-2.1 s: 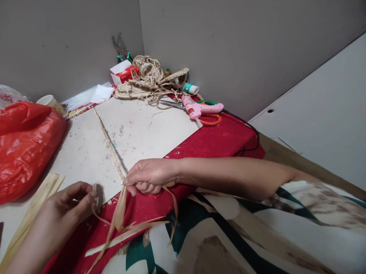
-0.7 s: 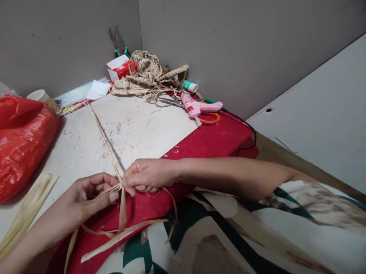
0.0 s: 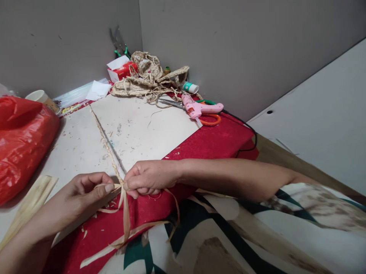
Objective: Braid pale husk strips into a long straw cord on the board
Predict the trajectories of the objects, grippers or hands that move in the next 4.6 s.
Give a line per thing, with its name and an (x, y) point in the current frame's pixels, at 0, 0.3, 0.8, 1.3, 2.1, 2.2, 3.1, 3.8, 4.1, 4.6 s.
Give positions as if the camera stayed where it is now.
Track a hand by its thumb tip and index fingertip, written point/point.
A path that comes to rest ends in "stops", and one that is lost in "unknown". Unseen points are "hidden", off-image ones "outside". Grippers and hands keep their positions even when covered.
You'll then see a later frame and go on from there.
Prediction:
braided pale husk cord: (115, 166) (115, 169) (115, 171) (117, 169) (121, 163) (122, 162) (126, 164) (123, 164) (123, 164) (125, 165)
right hand: (128, 191)/(137, 197) (127, 191)/(134, 200) (122, 198)/(135, 200) (121, 198)/(133, 200) (138, 189)/(147, 188) (138, 189)/(146, 189) (139, 196)/(141, 192) (140, 178)/(148, 183) (132, 188)/(145, 195) (137, 187)/(143, 196)

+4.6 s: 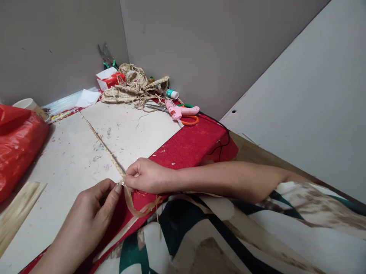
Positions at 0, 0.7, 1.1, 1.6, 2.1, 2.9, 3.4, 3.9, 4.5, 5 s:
braided pale husk cord: (115, 163) (114, 166) (113, 164) (114, 161) (115, 162) (102, 162) (82, 153) (63, 138) (70, 134) (65, 134)
left hand: (128, 192)/(123, 205) (124, 202)/(120, 200) (123, 182)/(126, 194) (126, 183)/(133, 189) (127, 181)/(125, 197) (119, 180)/(118, 195) (89, 162)/(92, 168) (66, 147)/(71, 150) (74, 143)/(74, 156) (73, 144)/(75, 157)
right hand: (127, 184)/(132, 192) (122, 185)/(124, 193) (123, 184)/(125, 194) (128, 184)/(129, 189) (131, 194)/(134, 194) (95, 151)/(106, 157) (65, 119)/(64, 120) (78, 117)/(78, 120) (77, 126)/(77, 128) (74, 126)/(79, 126)

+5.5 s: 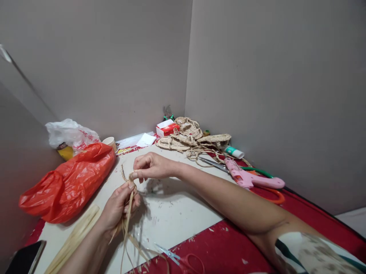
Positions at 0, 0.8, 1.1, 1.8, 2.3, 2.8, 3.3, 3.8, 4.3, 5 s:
braided pale husk cord: (130, 181) (124, 177) (122, 175) (136, 181) (137, 175) (137, 172) (139, 177) (140, 181) (143, 176) (149, 156)
left hand: (135, 184)/(136, 191) (127, 181)/(123, 182) (125, 183)/(124, 181) (136, 191)/(139, 191) (128, 196)/(134, 196) (126, 191)/(132, 190) (134, 188)/(138, 187) (135, 189)/(140, 191) (144, 188)/(139, 196) (152, 159)/(154, 160)
right hand: (132, 178)/(139, 181) (132, 169)/(131, 173) (132, 165)/(126, 170) (136, 179)/(138, 181) (137, 171)/(141, 171) (138, 170)/(142, 170) (138, 174)/(142, 176) (139, 179)/(143, 181) (141, 160)/(147, 163) (145, 143)/(145, 146)

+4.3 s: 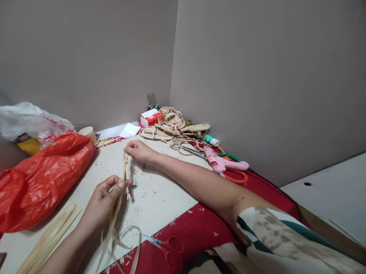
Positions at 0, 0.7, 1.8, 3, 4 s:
braided pale husk cord: (125, 169) (132, 148) (123, 153) stops
left hand: (126, 181)/(122, 190) (135, 150)/(138, 152) (122, 149)/(126, 150) (124, 152)/(123, 152) (126, 152)/(125, 154)
right hand: (124, 152)/(129, 155) (127, 134)/(128, 137) (121, 149)/(126, 152) (125, 151)/(128, 152) (125, 150)/(130, 152)

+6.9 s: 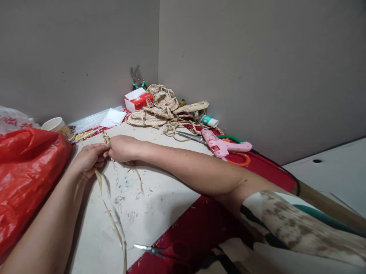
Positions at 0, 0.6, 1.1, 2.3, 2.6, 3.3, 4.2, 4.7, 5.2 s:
left hand: (112, 148)/(104, 155) (110, 146)/(101, 153) (114, 148)/(109, 152) (120, 168)/(120, 169) unknown
right hand: (108, 155)/(114, 157) (105, 131)/(114, 140) unknown

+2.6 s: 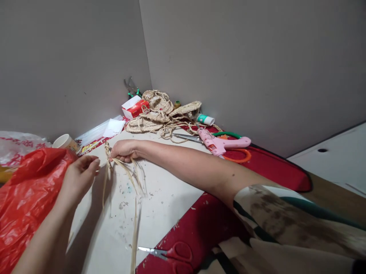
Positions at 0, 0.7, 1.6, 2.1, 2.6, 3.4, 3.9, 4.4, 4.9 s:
braided pale husk cord: (109, 155) (112, 154) (113, 155) (112, 155) (112, 154) (112, 154) (109, 152) (108, 168) (111, 157)
right hand: (110, 160)/(113, 160) (117, 159)/(120, 161) (114, 161)/(121, 160) (118, 158)/(119, 161) (115, 159)/(120, 161) (117, 156)/(119, 160) (109, 167)/(115, 164) (104, 165)/(115, 169) (107, 157)/(116, 160)

